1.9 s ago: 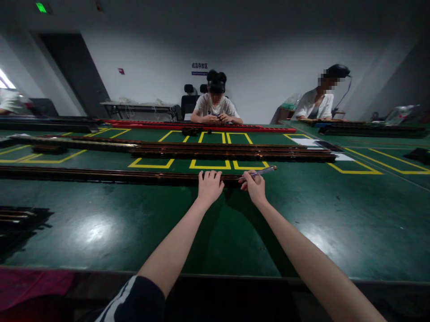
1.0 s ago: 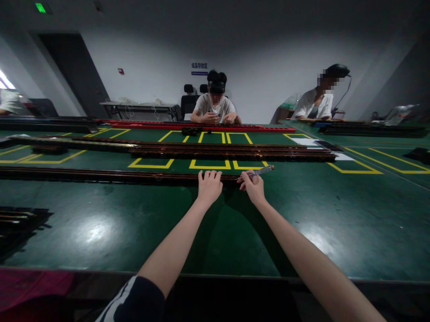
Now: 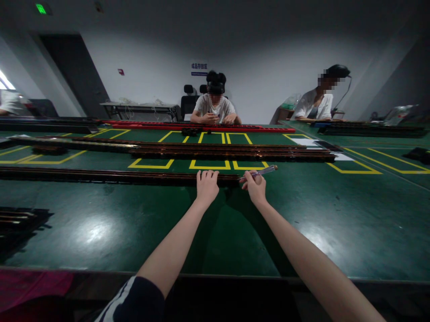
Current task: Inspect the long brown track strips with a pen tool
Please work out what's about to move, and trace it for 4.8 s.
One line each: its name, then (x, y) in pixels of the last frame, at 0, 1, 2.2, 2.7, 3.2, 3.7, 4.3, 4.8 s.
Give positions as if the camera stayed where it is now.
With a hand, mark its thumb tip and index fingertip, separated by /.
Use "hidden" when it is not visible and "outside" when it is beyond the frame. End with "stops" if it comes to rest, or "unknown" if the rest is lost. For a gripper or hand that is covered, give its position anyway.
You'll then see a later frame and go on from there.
bundle of long brown track strips: (104, 177) (104, 177) (104, 176) (105, 177) (104, 178) (105, 178) (125, 178) (123, 177)
purple pen tool: (261, 173) (264, 173) (269, 171) (260, 177) (239, 188) (233, 188) (248, 182) (244, 181)
left hand: (213, 180)/(219, 173) (213, 180)/(220, 174) (214, 180)/(220, 174) (215, 179)/(220, 174) (216, 180)/(221, 175) (218, 180)/(222, 174) (206, 173)/(207, 175) (207, 172)/(206, 176)
right hand: (244, 168)/(244, 176) (247, 168)/(246, 176) (254, 168)/(253, 173) (254, 166)/(251, 173) (232, 183)/(234, 180) (233, 183)/(231, 181) (251, 180)/(246, 177) (242, 176)/(242, 176)

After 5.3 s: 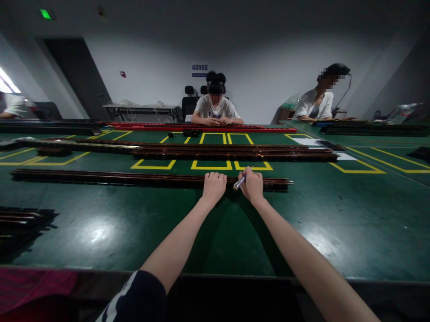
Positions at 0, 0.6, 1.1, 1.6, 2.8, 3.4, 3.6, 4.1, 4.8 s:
bundle of long brown track strips: (150, 180) (155, 180) (170, 181) (175, 181) (201, 181) (214, 182) (219, 183) (232, 185) (253, 184)
purple pen tool: (241, 182) (245, 181) (260, 177) (252, 179) (248, 179) (256, 180) (248, 183) (239, 186) (262, 177)
left hand: (226, 176)/(225, 180) (221, 174)/(222, 178) (195, 171)/(195, 182) (197, 172)/(196, 179) (209, 172)/(209, 178) (202, 171)/(201, 180) (205, 172)/(203, 179) (218, 173)/(215, 178) (204, 171)/(202, 177)
right hand: (240, 173)/(240, 176) (241, 171)/(241, 178) (258, 170)/(257, 175) (250, 169)/(250, 174) (245, 171)/(245, 174) (256, 170)/(254, 173) (246, 170)/(245, 175) (233, 175)/(233, 179) (258, 168)/(258, 174)

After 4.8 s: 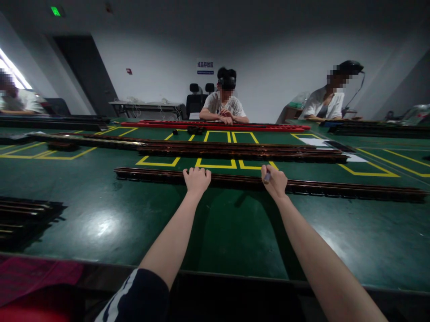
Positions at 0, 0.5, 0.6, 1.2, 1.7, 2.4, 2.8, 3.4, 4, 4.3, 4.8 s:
bundle of long brown track strips: (259, 183) (261, 185) (266, 186) (280, 186) (290, 187) (298, 188) (303, 188) (289, 188) (303, 185) (307, 185) (308, 186)
purple pen tool: (267, 177) (257, 179) (250, 181) (255, 178) (266, 178) (246, 186) (251, 182) (242, 188) (256, 180) (257, 179) (262, 176)
left hand: (209, 169)/(206, 175) (211, 170)/(208, 176) (214, 171)/(211, 177) (215, 171)/(214, 176) (207, 170)/(206, 177) (217, 172)/(214, 180) (220, 172)/(218, 180) (208, 172)/(207, 183) (215, 171)/(214, 177) (207, 170)/(205, 177) (211, 171)/(210, 179)
right hand: (264, 167)/(263, 174) (252, 166)/(251, 173) (244, 169)/(244, 175) (250, 167)/(250, 177) (262, 167)/(262, 176) (240, 172)/(241, 178) (244, 171)/(245, 178) (235, 176)/(236, 181) (248, 170)/(248, 176) (252, 169)/(252, 176) (260, 168)/(258, 174)

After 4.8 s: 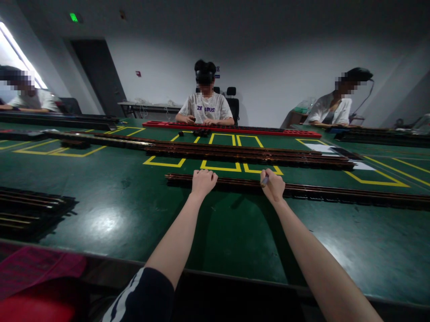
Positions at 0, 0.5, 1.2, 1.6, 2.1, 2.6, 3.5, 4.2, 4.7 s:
bundle of long brown track strips: (312, 192) (312, 191) (313, 191) (321, 191) (323, 193) (315, 192) (295, 190) stops
purple pen tool: (265, 180) (264, 183) (249, 189) (254, 185) (259, 184) (261, 184) (208, 163) (203, 168) (201, 169)
left hand: (215, 173)/(214, 181) (217, 172)/(216, 179) (217, 172)/(215, 179) (219, 173)/(219, 179) (200, 171)/(200, 178) (177, 170)/(180, 177) stops
right hand: (264, 172)/(262, 178) (262, 172)/(261, 179) (245, 178)/(245, 181) (252, 174)/(251, 179) (259, 174)/(257, 179) (256, 177)/(257, 178) (195, 163)/(193, 169) (190, 169)/(191, 172) (188, 172)/(188, 174)

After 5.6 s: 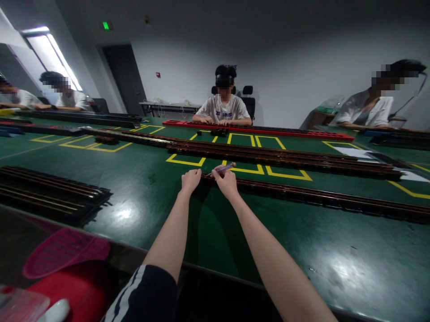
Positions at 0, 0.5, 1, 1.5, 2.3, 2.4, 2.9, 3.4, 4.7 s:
bundle of long brown track strips: (328, 198) (329, 199) (330, 199) (332, 199) (333, 200) (332, 201) (334, 201) (338, 200) (343, 200)
purple pen tool: (223, 169) (226, 168) (231, 169) (236, 170) (238, 169) (237, 168) (238, 167) (243, 167) (248, 168)
left hand: (200, 170)/(202, 179) (199, 169)/(202, 179) (200, 170)/(203, 177) (209, 171)/(210, 176) (209, 171)/(211, 177) (209, 171)/(211, 177) (209, 172)/(212, 177) (212, 171)/(214, 176) (217, 171)/(217, 180)
right hand: (212, 171)/(211, 173) (214, 170)/(214, 173) (220, 171)/(219, 173) (225, 172)/(224, 175) (225, 172)/(224, 174) (225, 172)/(223, 175) (227, 170)/(224, 174) (231, 171)/(229, 175) (237, 171)/(235, 175)

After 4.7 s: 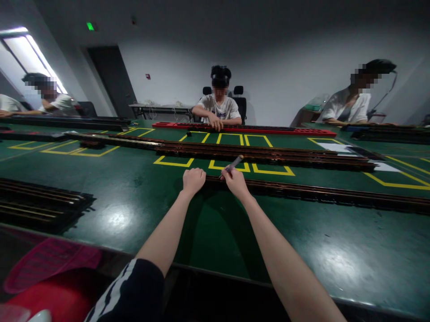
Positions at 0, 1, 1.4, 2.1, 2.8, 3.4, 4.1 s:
purple pen tool: (232, 166) (233, 166) (241, 168) (239, 169) (245, 168) stops
left hand: (204, 171)/(204, 179) (210, 173)/(209, 180) (211, 173)/(209, 181) (211, 173)/(210, 181) (214, 171)/(212, 181) (210, 171)/(208, 182) (219, 173)/(217, 180)
right hand: (222, 170)/(220, 174) (223, 171)/(222, 175) (230, 171)/(228, 174) (228, 172)/(227, 175) (233, 172)/(231, 176) (234, 172)/(232, 176) (236, 172)/(235, 176)

